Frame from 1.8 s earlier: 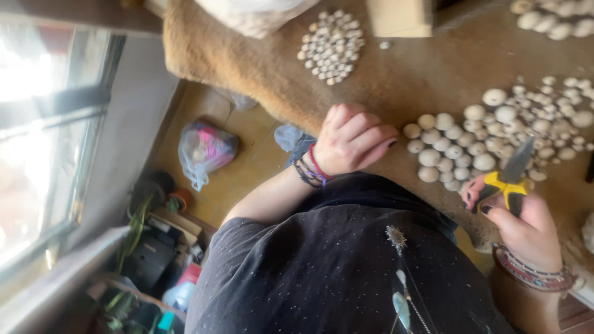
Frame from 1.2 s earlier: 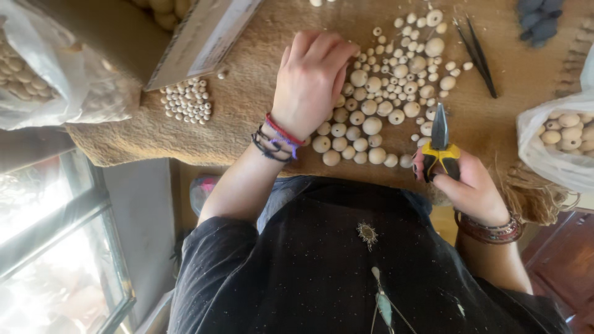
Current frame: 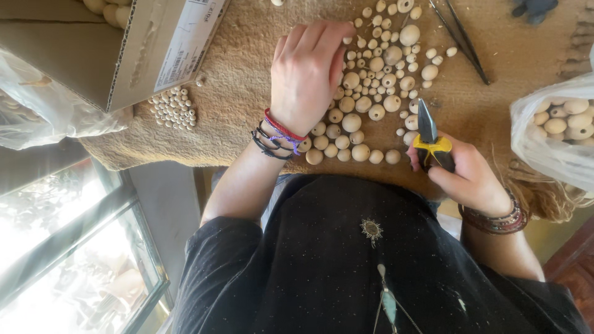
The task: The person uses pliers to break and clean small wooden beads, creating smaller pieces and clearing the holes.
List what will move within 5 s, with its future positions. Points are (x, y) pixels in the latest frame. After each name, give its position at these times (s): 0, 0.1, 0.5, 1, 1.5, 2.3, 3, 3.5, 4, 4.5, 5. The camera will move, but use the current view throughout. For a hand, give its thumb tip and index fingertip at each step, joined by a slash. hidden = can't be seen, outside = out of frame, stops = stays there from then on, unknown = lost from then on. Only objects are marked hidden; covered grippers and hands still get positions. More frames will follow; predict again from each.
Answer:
yellow and black pliers: (431, 144) (430, 144) (436, 147) (441, 145) (440, 149) (433, 155) (421, 157) (421, 158) (414, 164) (416, 163) (424, 155)
small wooden bead: hidden hidden hidden hidden hidden (318, 161) (308, 163) (309, 165) (310, 166) (308, 171) (282, 182)
left hand: (336, 45)/(350, 34) (348, 52)/(352, 49) (357, 57)/(361, 57) (329, 61)/(333, 67) (337, 75)/(336, 90) (349, 141)/(356, 139) (340, 141)/(348, 133) (343, 144)/(351, 134) (343, 153)/(347, 143) (337, 142)/(347, 140) (307, 158)/(336, 170)
right hand: (435, 171)/(416, 165) (435, 171)/(414, 163) (439, 175)/(419, 167) (443, 174)/(420, 164) (442, 180)/(421, 170) (450, 165)/(449, 141) (435, 174)/(431, 144) (429, 169)/(428, 149) (419, 175)/(407, 166) (427, 170)/(416, 151) (433, 156)/(430, 144)

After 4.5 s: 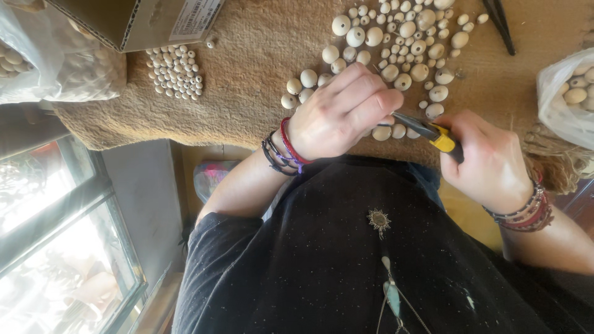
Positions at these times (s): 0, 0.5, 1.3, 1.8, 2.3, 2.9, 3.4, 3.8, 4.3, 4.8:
yellow and black pliers: (439, 137) (451, 127) (444, 135) (446, 128) (448, 119) (411, 105) (397, 95) (392, 95) (386, 96) (384, 86)
small wooden bead: (391, 112) (386, 111) (398, 113) (396, 107) (359, 109) (165, 123) (120, 110) (112, 105) (112, 105) hidden
left hand: (387, 100)/(397, 98) (373, 106)/(386, 130) (390, 122)/(401, 106) (400, 118)/(402, 99) (377, 112)/(378, 100) (219, 104)/(207, 93) (173, 96)/(149, 88) (170, 99)/(145, 90) (143, 91)/(135, 88) outside
right hand: (450, 144)/(439, 124) (461, 128)/(458, 115) (452, 148)/(448, 119) (456, 145)/(451, 115) (451, 142)/(442, 119) (410, 128)/(397, 107) (401, 120)/(385, 101) (394, 118)/(381, 99) (388, 120)/(377, 103) (387, 113)/(377, 94)

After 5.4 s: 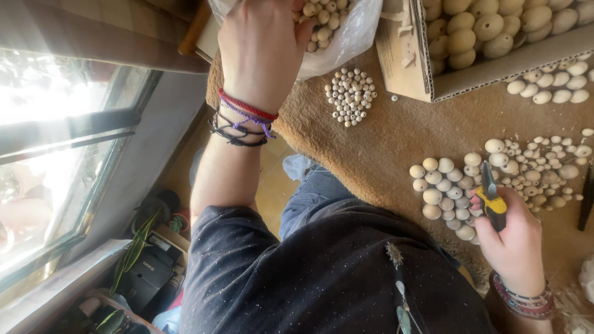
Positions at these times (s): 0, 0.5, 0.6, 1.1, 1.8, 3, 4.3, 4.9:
yellow and black pliers: (492, 199) (495, 205) (494, 203) (513, 219) (508, 220) (501, 217) (496, 215) (494, 215)
three small wooden beads: hidden hidden (352, 93) (425, 142) (437, 149) (438, 149) hidden hidden
left hand: (306, 23)/(293, 13) (313, 22)/(321, 38) (347, 85)/(362, 97) (395, 111)/(459, 100) (391, 116)/(469, 104) (390, 116)/(466, 101) (307, 101)/(307, 82) (313, 112)/(326, 105)
right hand: (483, 217)/(480, 200) (485, 220)/(483, 208) (484, 217)/(482, 207) (502, 235)/(497, 212) (497, 235)/(497, 212) (492, 231)/(491, 210) (485, 230)/(484, 217) (484, 231)/(482, 214)

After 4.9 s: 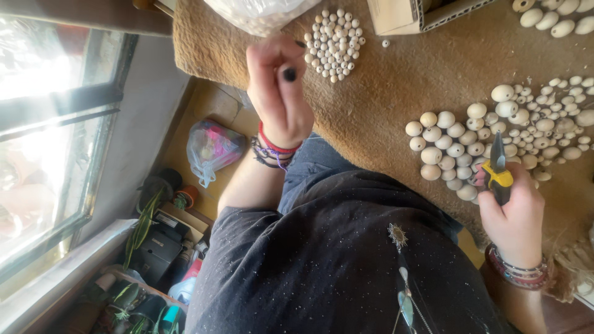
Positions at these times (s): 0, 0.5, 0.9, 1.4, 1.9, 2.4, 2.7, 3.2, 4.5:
yellow and black pliers: (498, 173) (502, 180) (503, 193) (512, 206) (507, 212) (509, 200) (507, 199) (509, 212) (503, 216)
small wooden bead: hidden hidden hidden hidden (552, 132) (550, 160) (549, 172) (565, 193) (554, 193)
left hand: (280, 62)/(296, 53) outside (505, 111)/(524, 108) (499, 85)/(510, 86) (543, 129)/(564, 134) (539, 163)/(561, 160) (543, 172)/(560, 172) (561, 194)/(573, 194) (554, 196)/(566, 196)
right hand: (487, 192)/(486, 174) (491, 196)/(497, 174) (492, 205)/(504, 183) (507, 222)/(509, 199) (502, 227)/(505, 207) (503, 220)/(518, 199) (502, 219)/(522, 200) (506, 232)/(514, 209) (508, 232)/(506, 218)

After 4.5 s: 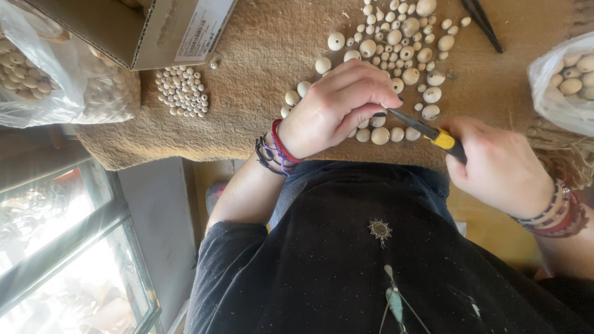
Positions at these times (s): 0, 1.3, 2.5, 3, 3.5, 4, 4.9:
yellow and black pliers: (439, 137) (439, 121) (425, 137) (411, 146) (428, 123) (413, 149) (419, 140)
small wooden bead: (384, 106) (377, 102) (376, 104) (376, 100) stops
left hand: (386, 108)/(396, 102) (370, 89)/(376, 103) (372, 89)/(375, 99) (368, 103)/(379, 97) (369, 82)/(379, 103) (371, 101)/(376, 104) (370, 108)/(379, 96)
right hand: (452, 151)/(444, 138) (470, 133)/(464, 109) (433, 151)/(422, 145) (420, 175)/(406, 179) (450, 139)/(451, 113) (423, 175)/(410, 180) (428, 161)/(408, 140)

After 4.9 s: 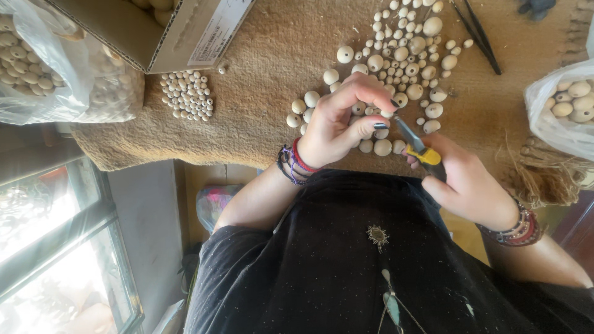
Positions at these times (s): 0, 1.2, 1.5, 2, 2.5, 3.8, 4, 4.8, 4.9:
yellow and black pliers: (422, 152) (446, 124) (468, 98) (463, 97) stops
black tweezers: (479, 36) (479, 36) (479, 36) (483, 32) (486, 85) (438, 160) (454, 154) (444, 138) (444, 135)
small wooden bead: (387, 112) (387, 104) (390, 92) (383, 85) (384, 106) (392, 135) hidden hidden hidden
left hand: (382, 121)/(390, 109) (386, 106)/(390, 101) (387, 97)/(394, 90) (378, 93)/(384, 81) (382, 117)/(379, 102) (396, 152)/(392, 128) (404, 139)/(397, 125) (407, 127)/(403, 106) (403, 123)/(405, 103)
right hand: (428, 173)/(410, 152) (446, 147)/(444, 127) (463, 117)/(484, 114) (482, 67)/(497, 52) (511, 89)/(502, 81) (446, 158)/(427, 169) (452, 151)/(437, 150) (441, 136)/(425, 145) (443, 133)/(428, 140)

